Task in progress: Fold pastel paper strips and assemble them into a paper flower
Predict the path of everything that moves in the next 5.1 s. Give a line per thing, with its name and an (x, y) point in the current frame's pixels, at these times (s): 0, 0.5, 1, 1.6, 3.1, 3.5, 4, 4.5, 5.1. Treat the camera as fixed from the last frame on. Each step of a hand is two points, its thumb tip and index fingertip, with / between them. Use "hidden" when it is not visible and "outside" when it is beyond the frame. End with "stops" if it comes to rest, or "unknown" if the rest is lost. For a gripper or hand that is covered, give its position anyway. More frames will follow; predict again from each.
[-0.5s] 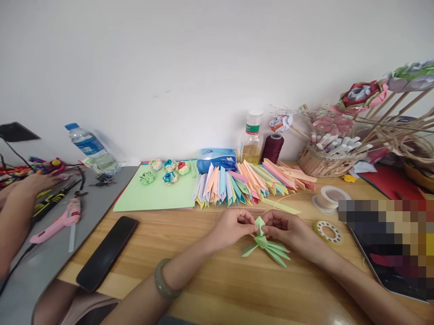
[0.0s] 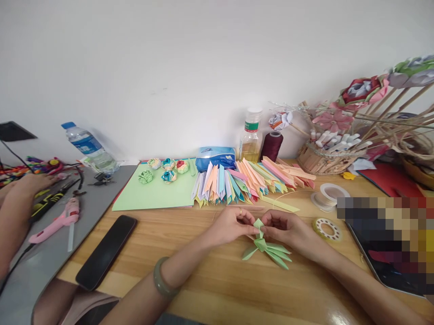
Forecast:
green and peach paper flower: (260, 243) (260, 240) (258, 217) (260, 218) (259, 217) (261, 232) (264, 232) (263, 229) (260, 229)
left hand: (264, 235)/(256, 229) (254, 232)/(256, 229) (253, 214)/(257, 214) (255, 218)/(258, 220) (250, 209)/(245, 210) (263, 228)/(261, 216) (264, 229)/(256, 217) (262, 225)/(259, 215) (262, 225)/(260, 217)
right hand: (258, 226)/(260, 231) (263, 229)/(265, 235) (274, 215)/(272, 219) (267, 215)/(272, 226) (276, 204)/(269, 200) (265, 219)/(257, 214) (268, 222)/(260, 212) (274, 220)/(262, 212) (265, 222)/(263, 221)

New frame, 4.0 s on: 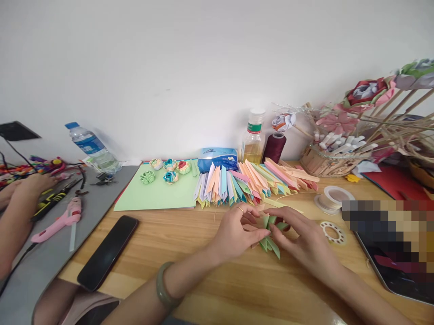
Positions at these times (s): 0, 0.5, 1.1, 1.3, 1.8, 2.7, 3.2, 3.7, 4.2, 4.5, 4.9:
green and peach paper flower: (267, 235) (266, 232) (263, 231) (263, 233) (267, 239) (263, 241) (262, 243) (267, 239) (262, 219) stops
left hand: (267, 232)/(260, 219) (265, 228)/(262, 217) (265, 228)/(264, 219) (264, 227)/(262, 219) (271, 236)/(259, 232) (269, 232)/(258, 225) (261, 228)/(257, 226) (253, 220)/(255, 209) (260, 222)/(257, 223) (262, 224)/(260, 229) (256, 217)/(255, 220)
right hand: (272, 225)/(264, 215) (277, 222)/(266, 215) (268, 224)/(267, 223) (269, 225)/(269, 227) (268, 231)/(268, 234) (262, 228)/(265, 231) (263, 227)/(266, 232) (273, 225)/(266, 228) (284, 214)/(283, 219) (267, 221)/(268, 223) (268, 219)/(271, 228)

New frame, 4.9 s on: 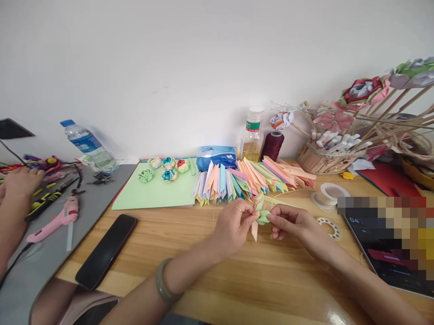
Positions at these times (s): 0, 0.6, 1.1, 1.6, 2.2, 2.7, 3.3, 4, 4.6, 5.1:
green and peach paper flower: (260, 217) (260, 218) (261, 219) (265, 219) (260, 230) (260, 226) (257, 224) (260, 224) (261, 227) (260, 228)
left hand: (255, 214)/(254, 217) (252, 212)/(252, 213) (251, 211)/(250, 212) (251, 210)/(246, 209) (267, 224)/(259, 214) (264, 222)/(260, 212) (261, 217)/(254, 211) (263, 221)/(256, 219) (266, 226)/(257, 221) (263, 225)/(259, 223)
right hand: (267, 215)/(269, 224) (268, 215)/(272, 223) (268, 216)/(275, 225) (275, 208)/(262, 204) (270, 217)/(263, 204) (272, 217)/(261, 210) (270, 218)/(258, 213) (268, 221)/(268, 221) (272, 225)/(272, 230) (268, 229)/(268, 230)

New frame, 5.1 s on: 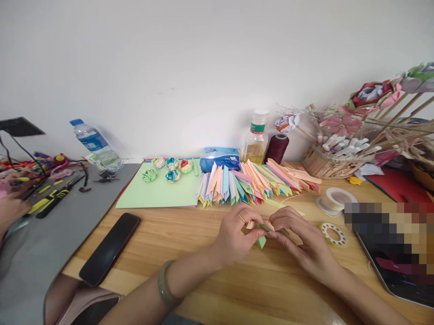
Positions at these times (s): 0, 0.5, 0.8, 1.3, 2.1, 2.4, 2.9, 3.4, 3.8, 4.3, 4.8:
green and peach paper flower: (263, 232) (263, 232) (264, 235) (263, 246) (261, 247) (261, 248) (261, 245) (260, 247) (263, 244) (264, 219) (265, 220)
left hand: (266, 229)/(263, 226) (267, 229)/(261, 228) (270, 233)/(259, 229) (265, 235)/(259, 229) (265, 238)/(260, 230) (262, 238)/(260, 232) (264, 234)/(258, 225) (262, 240)/(258, 231) (253, 235)/(256, 230) (256, 214)/(254, 214) (255, 223)/(261, 226)
right hand: (272, 233)/(272, 234) (272, 232)/(271, 235) (271, 230)/(271, 233) (262, 227)/(264, 232) (262, 233)/(268, 236) (261, 235)/(266, 237) (263, 235)/(266, 233) (264, 235)/(266, 239) (270, 234)/(265, 235) (281, 217)/(281, 220) (272, 224)/(276, 235)

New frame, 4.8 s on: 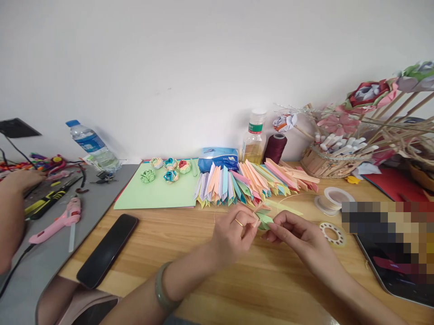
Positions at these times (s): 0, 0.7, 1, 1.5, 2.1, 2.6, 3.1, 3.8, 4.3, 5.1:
green and peach paper flower: (263, 220) (263, 218) (264, 216) (264, 216) (270, 228) (265, 227) (265, 230) (264, 233) (264, 233) (262, 245)
left hand: (253, 224)/(259, 226) (251, 216)/(248, 219) (252, 213)/(248, 216) (251, 210)/(248, 211) (263, 218)/(257, 218) (262, 224)/(264, 218) (263, 226)/(270, 221) (265, 231)/(265, 228) (263, 230)/(265, 231) (270, 231)/(257, 227)
right hand: (269, 224)/(274, 235) (274, 222)/(280, 235) (276, 222)/(283, 235) (275, 224)/(283, 236) (273, 217)/(271, 219) (270, 226)/(269, 221) (274, 231)/(273, 234) (275, 234)/(271, 238) (275, 234)/(270, 239) (264, 225)/(266, 230)

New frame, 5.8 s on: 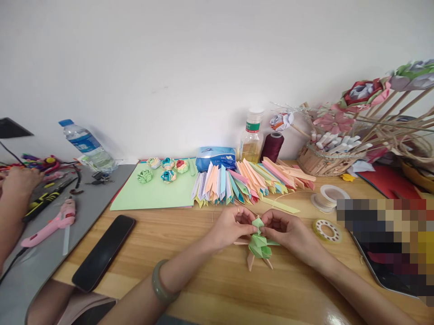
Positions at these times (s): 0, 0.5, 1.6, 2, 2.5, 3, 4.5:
green and peach paper flower: (258, 244) (259, 241) (258, 215) (261, 215) (262, 213) (261, 212) (262, 232)
left hand: (261, 232)/(256, 224) (261, 228)/(256, 225) (252, 220)/(256, 222) (253, 224)/(259, 232) (254, 222)/(255, 226) (251, 216)/(246, 218) (260, 220)/(254, 223)
right hand: (257, 227)/(262, 229) (262, 225)/(265, 230) (267, 231)/(268, 228) (267, 223)/(271, 227) (271, 216)/(274, 223) (272, 214)/(275, 222) (263, 223)/(262, 229)

